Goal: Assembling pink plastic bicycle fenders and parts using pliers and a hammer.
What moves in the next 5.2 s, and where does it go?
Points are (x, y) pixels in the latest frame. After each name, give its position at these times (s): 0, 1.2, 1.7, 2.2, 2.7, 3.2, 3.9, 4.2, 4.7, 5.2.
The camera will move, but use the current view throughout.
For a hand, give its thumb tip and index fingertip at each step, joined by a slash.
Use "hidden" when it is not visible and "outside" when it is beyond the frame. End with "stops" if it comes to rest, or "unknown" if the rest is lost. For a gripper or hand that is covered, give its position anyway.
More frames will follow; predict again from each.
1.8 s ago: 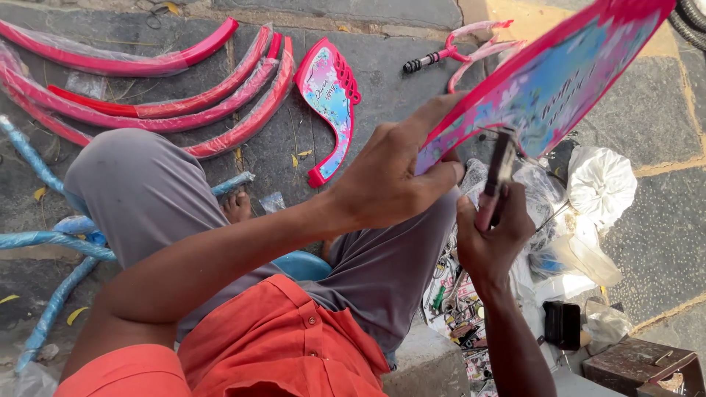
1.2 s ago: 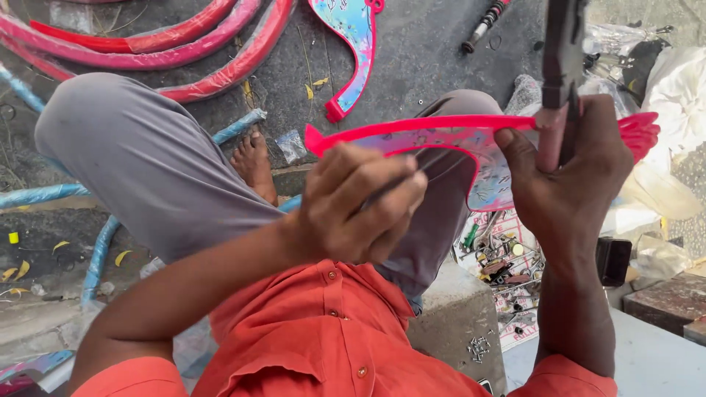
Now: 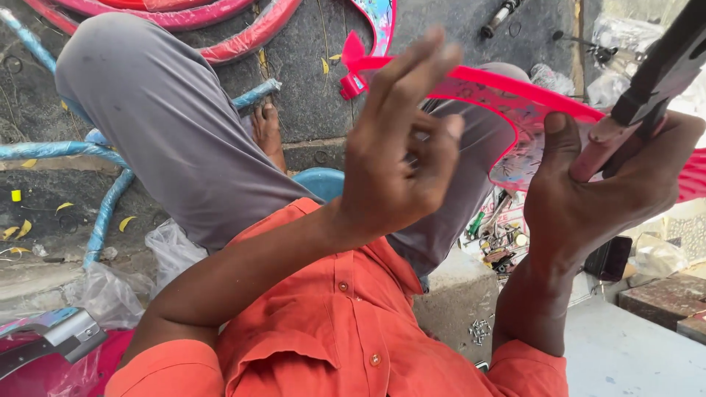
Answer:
pink plastic guard with blue floral print: (529, 121) (552, 171) (590, 173) (523, 148) (517, 148) (520, 141) (517, 136) (522, 132) (523, 128) (517, 129)
pink-handled pliers: (640, 99) (586, 267) (569, 255) (595, 163) (595, 169) (595, 160) (583, 157) (592, 151) (584, 146) (566, 144)
left hand: (446, 110)/(444, 83) (463, 152)/(473, 142) (475, 165)/(475, 154) (489, 150)/(474, 142) (493, 152)/(481, 145) (495, 148)/(486, 141) (479, 135)/(487, 127) (501, 140)/(492, 130) (486, 132)/(494, 124) (479, 129)/(488, 126)
right hand: (550, 132)/(606, 142) (539, 173)/(581, 207) (540, 179)/(575, 207) (520, 170)/(584, 169) (523, 162)/(584, 175) (545, 166)/(580, 168) (553, 161)/(579, 160) (545, 160)/(566, 168) (553, 152)/(578, 148) (550, 154)/(577, 157)

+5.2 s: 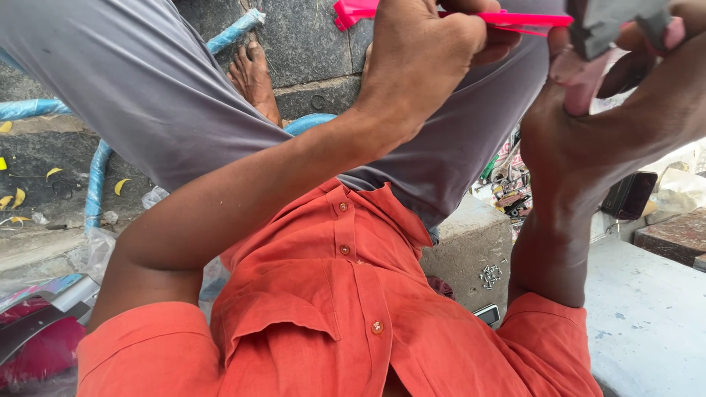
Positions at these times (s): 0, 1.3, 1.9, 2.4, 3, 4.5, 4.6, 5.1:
pink plastic guard with blue floral print: (535, 21) (544, 17) (546, 13) (541, 13) (533, 22) (590, 83) (604, 90) (612, 94)
pink-handled pliers: (601, 33) (609, 32) (609, 32) (603, 33) (584, 42) hidden (620, 215) (526, 178)
left hand: (485, 29)/(497, 23) (492, 27)/(500, 13) (496, 17)/(501, 8) (494, 22)/(501, 9) (498, 22)/(499, 38) (486, 92)/(488, 76) (491, 101)/(486, 97) (499, 121)/(496, 106)
right hand: (577, 52)/(616, 48) (589, 64)/(622, 49) (591, 60)/(615, 50) (580, 64)/(606, 51) (594, 78)/(611, 60) (603, 179)/(616, 185) (586, 181)/(599, 186) (509, 187)/(528, 193)

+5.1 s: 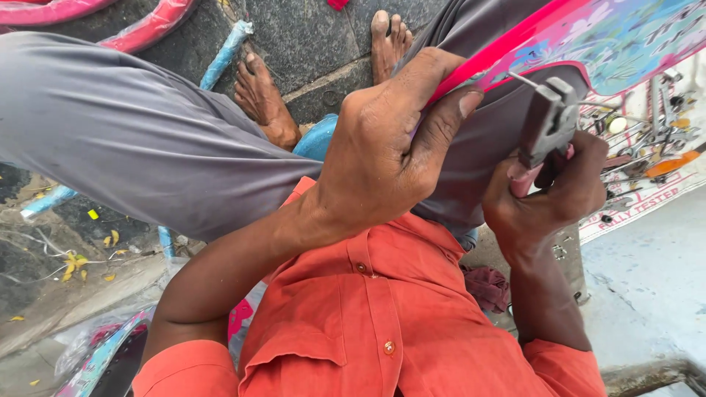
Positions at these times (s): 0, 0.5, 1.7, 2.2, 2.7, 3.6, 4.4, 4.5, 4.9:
pink plastic guard with blue floral print: (612, 39) (615, 36) (611, 66) hidden outside outside outside (292, 20) (300, 38)
pink-handled pliers: (543, 135) (533, 127) (537, 122) outside (653, 151) (665, 189) (484, 128) (435, 150) (375, 177)
small bent wire clip: (546, 88) (552, 93) (527, 72) outside (663, 121) hidden (462, 64) (393, 108) (328, 147)
left hand: (470, 99)/(464, 82) (481, 97)/(477, 74) (527, 133)/(454, 100) (419, 50)/outside (349, 23)/(375, 0) (318, 53)/(348, 7) (199, 89)/(191, 46) (206, 115)/(198, 94) (221, 144)/(218, 129)
right hand: (524, 148)/(546, 152) (523, 147)/(543, 152) (538, 144)/(556, 144) (643, 137)/(699, 122) (592, 151)/(652, 151) (578, 152)/(636, 133) (454, 149)/(476, 124) (433, 159)/(452, 135) (399, 178)/(408, 144)

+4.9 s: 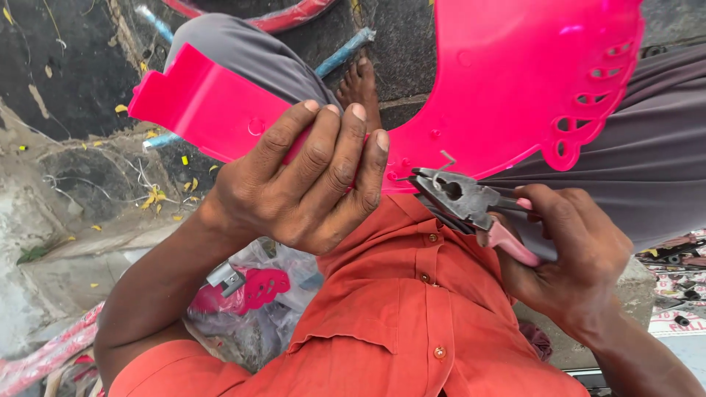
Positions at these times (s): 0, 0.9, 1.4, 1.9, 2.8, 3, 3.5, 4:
pink plastic guard with blue floral print: (507, 88) outside outside outside stops
pink-handled pliers: (477, 210) (598, 14) outside outside outside outside outside outside
small bent wire clip: (439, 165) hidden hidden hidden outside outside outside outside
left hand: (362, 142)/(366, 129) outside outside outside outside outside outside outside
right hand: (500, 219)/(526, 191) outside outside outside outside outside outside outside

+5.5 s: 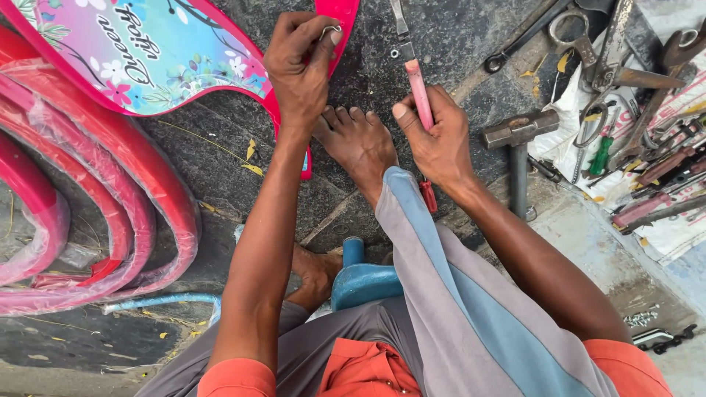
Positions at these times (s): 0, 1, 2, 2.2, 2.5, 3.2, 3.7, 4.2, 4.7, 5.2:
pink-handled pliers: (410, 61) (381, 68) (384, 65) (377, 77) (380, 62) (371, 72) (369, 68) (361, 61) (355, 61) (358, 51)
left hand: (337, 33)/(334, 22) (328, 39)/(327, 24) (336, 35)/(330, 23) (334, 36)/(329, 24) (332, 36)/(329, 24) (338, 35)/(327, 32) stops
right hand: (394, 107)/(406, 109) (410, 114)/(417, 79) (403, 113)/(413, 71) (401, 118)/(411, 79) (395, 109)/(409, 69) (368, 114)/(377, 101) (363, 108)/(370, 97) (365, 112)/(368, 100) (366, 108)/(366, 99) (369, 102)/(372, 97)

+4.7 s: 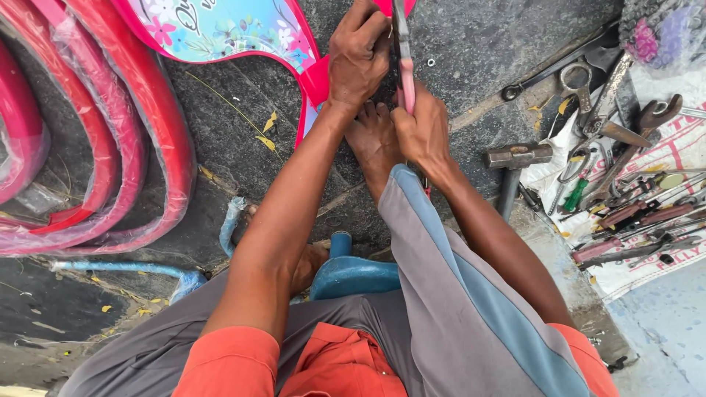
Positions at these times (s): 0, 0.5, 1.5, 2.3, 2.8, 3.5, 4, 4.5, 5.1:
pink plastic guard with blue floral print: (385, 6) (385, 6) (385, 6) (398, 23) (403, 26) (401, 31) (403, 31) (402, 27) (404, 33)
pink-handled pliers: (404, 58) (407, 50) (408, 47) (447, 84) (438, 85) (452, 84) (454, 86) (448, 99) (452, 101)
small bent wire clip: hidden hidden hidden (424, 21) (413, 24) (416, 35) (411, 34) (417, 48) (421, 45)
left hand: (390, 30)/(385, 26) (391, 28)/(386, 26) (391, 27)/(384, 25) (395, 50)/(384, 19) (394, 61)/(401, 41) (392, 71)/(404, 46) (396, 68)/(406, 50) (402, 67)/(392, 51) (395, 87)/(406, 53)
right hand: (403, 105)/(404, 97) (407, 100)/(408, 97) (408, 98)/(409, 105) (441, 117)/(440, 108) (436, 117)/(443, 126) (457, 113)/(463, 98) (453, 114)/(481, 122) (448, 129)/(451, 107) (454, 128)/(484, 115)

